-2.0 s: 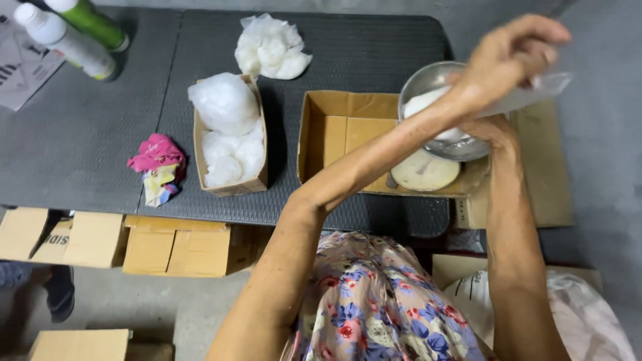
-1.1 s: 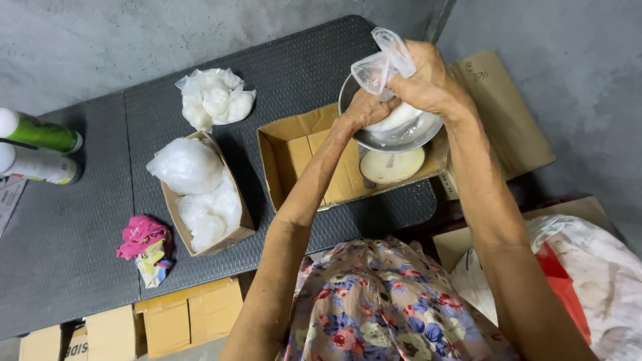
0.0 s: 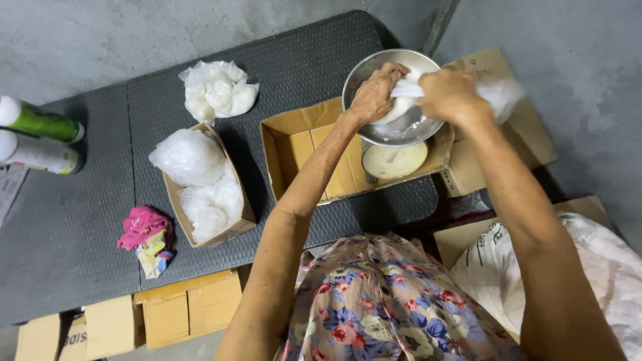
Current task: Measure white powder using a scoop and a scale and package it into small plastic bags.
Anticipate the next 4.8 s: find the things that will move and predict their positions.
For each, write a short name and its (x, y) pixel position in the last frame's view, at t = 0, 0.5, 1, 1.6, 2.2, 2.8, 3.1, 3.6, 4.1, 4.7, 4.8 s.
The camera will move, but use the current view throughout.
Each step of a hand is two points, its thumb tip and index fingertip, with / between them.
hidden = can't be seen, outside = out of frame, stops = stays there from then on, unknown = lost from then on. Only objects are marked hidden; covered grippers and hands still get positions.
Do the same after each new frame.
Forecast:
small plastic bag filled with white powder: (399, 102) (392, 102) (411, 84) (402, 110) (397, 108) (390, 102) (395, 107) (394, 109) (389, 97) (402, 107) (404, 105)
left hand: (392, 95)/(405, 76) (400, 93)/(395, 81) (419, 65)/(420, 61) (388, 90)/(398, 86) (382, 84)/(387, 86) (383, 91)/(386, 88) (391, 97)/(390, 90) (388, 94)/(391, 90) (387, 94)/(386, 90) (394, 97)/(392, 90) (396, 96)/(394, 90)
right hand: (416, 103)/(421, 86) (459, 63)/(454, 74) (419, 144)/(417, 156) (435, 68)/(429, 79) (429, 61)/(429, 52) (390, 101)/(393, 96) (399, 91)/(403, 88) (398, 94)/(399, 86) (396, 98)/(401, 93) (409, 81)/(408, 79) (411, 75)/(410, 71)

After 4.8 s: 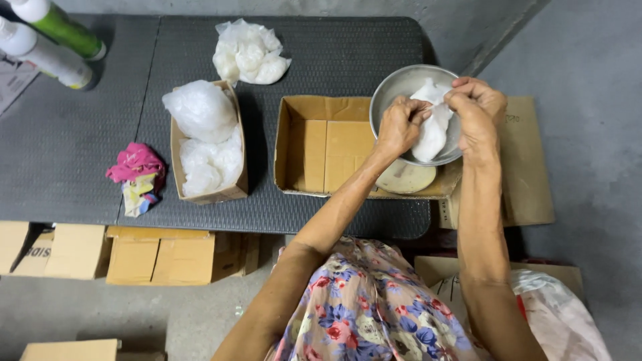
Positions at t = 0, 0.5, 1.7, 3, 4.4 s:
small plastic bag filled with white powder: (431, 124) (429, 120) (301, 126) (291, 65) (291, 65)
left hand: (427, 114)/(427, 106) (429, 113)/(430, 105) (274, 99)/(280, 100) (221, 143)/(220, 129) (224, 186)/(227, 183)
right hand: (449, 98)/(450, 94) (426, 117)/(433, 102) (289, 124)/(292, 114) (276, 89)/(272, 80) (216, 158)/(219, 152)

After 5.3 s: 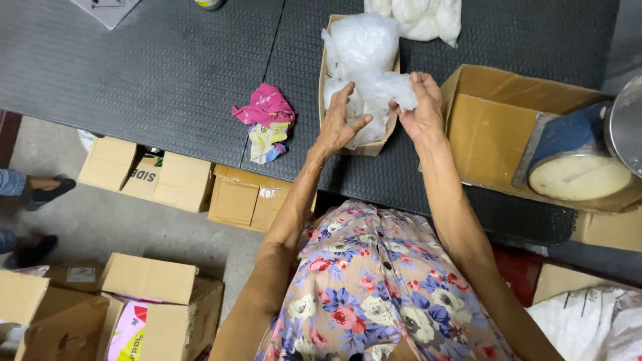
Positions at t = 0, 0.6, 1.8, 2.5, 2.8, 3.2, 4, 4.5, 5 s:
clear plastic bag with rolled rim: (386, 92) (358, 94) (383, 90) (379, 106) (392, 96) (381, 102) (374, 111) (383, 108) (383, 105)
left hand: (370, 118)/(353, 85) (321, 80)/(318, 73) (354, 96)/(352, 91) (355, 71)/(362, 69) (375, 97)/(372, 94) (353, 72)/(360, 71) (361, 76)/(363, 80) (369, 110)/(365, 95) (346, 92)/(350, 81)
right hand: (415, 74)/(413, 77) (401, 105)/(405, 101) (432, 78)/(429, 79) (412, 116)/(411, 112) (448, 69)/(435, 71) (403, 108)/(401, 100) (397, 116)/(401, 95) (414, 90)/(410, 88) (430, 102)/(425, 94)

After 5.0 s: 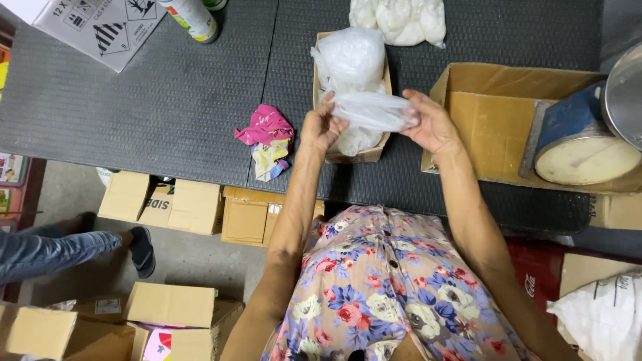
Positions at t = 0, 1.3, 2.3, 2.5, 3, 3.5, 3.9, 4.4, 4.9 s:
clear plastic bag with rolled rim: (371, 111) (525, 131) outside outside outside outside stops
left hand: (332, 104)/(335, 93) (488, 134)/(520, 114) outside (627, 82)/outside outside outside outside outside outside
right hand: (412, 103)/(406, 96) (564, 160)/(591, 126) outside outside outside outside outside outside outside

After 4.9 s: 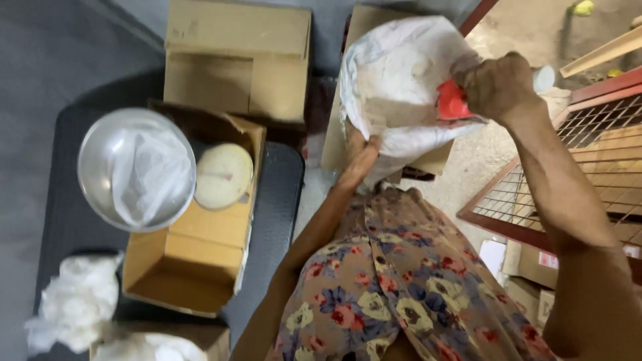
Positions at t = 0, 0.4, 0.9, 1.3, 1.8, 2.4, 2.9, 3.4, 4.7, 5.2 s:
red plastic scoop: (454, 99) (449, 102) (397, 97) (466, 88) (450, 80) (461, 79) (453, 66) (454, 74) (424, 95) (414, 89)
left hand: (375, 139)/(350, 113) (373, 145)/(352, 123) (378, 143)/(357, 124) (381, 111)/(339, 83) (390, 53)/(383, 39) (384, 75)/(367, 49) (382, 79)/(367, 69) (383, 97)/(365, 87) stops
right hand: (474, 85)/(475, 89) (466, 92)/(469, 96) (413, 105)/(415, 96) (474, 92)/(489, 75) (455, 92)/(469, 71) (470, 92)/(476, 91) (461, 71)/(466, 78) (462, 85)/(469, 77) (436, 98)/(437, 87) (428, 86)/(429, 73)

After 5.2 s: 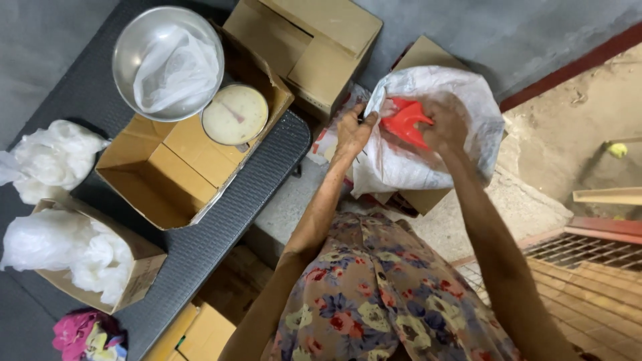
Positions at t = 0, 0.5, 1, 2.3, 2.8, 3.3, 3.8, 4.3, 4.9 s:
clear plastic bag with rolled rim: (176, 70) (176, 70) (176, 70) (176, 70) (176, 70) (176, 70) (176, 70) (114, 130) (115, 139)
red plastic scoop: (405, 120) (404, 115) (425, 128) (434, 105) (414, 88) (370, 101) (253, 100) (175, 110) (171, 104)
left hand: (374, 113)/(366, 103) (370, 112)/(360, 105) (368, 109)/(361, 100) (371, 98)/(363, 81) (373, 130)/(361, 128) (291, 140)/(283, 114) (159, 119)/(125, 100) (151, 98)/(153, 96) (141, 99)/(147, 96)
right hand: (418, 125)/(424, 114) (412, 121)/(420, 112) (441, 142)/(450, 138) (453, 119)/(465, 114) (438, 106)/(450, 101) (400, 122)/(412, 116) (282, 107)/(291, 102) (197, 114)/(195, 95) (181, 92)/(167, 83)

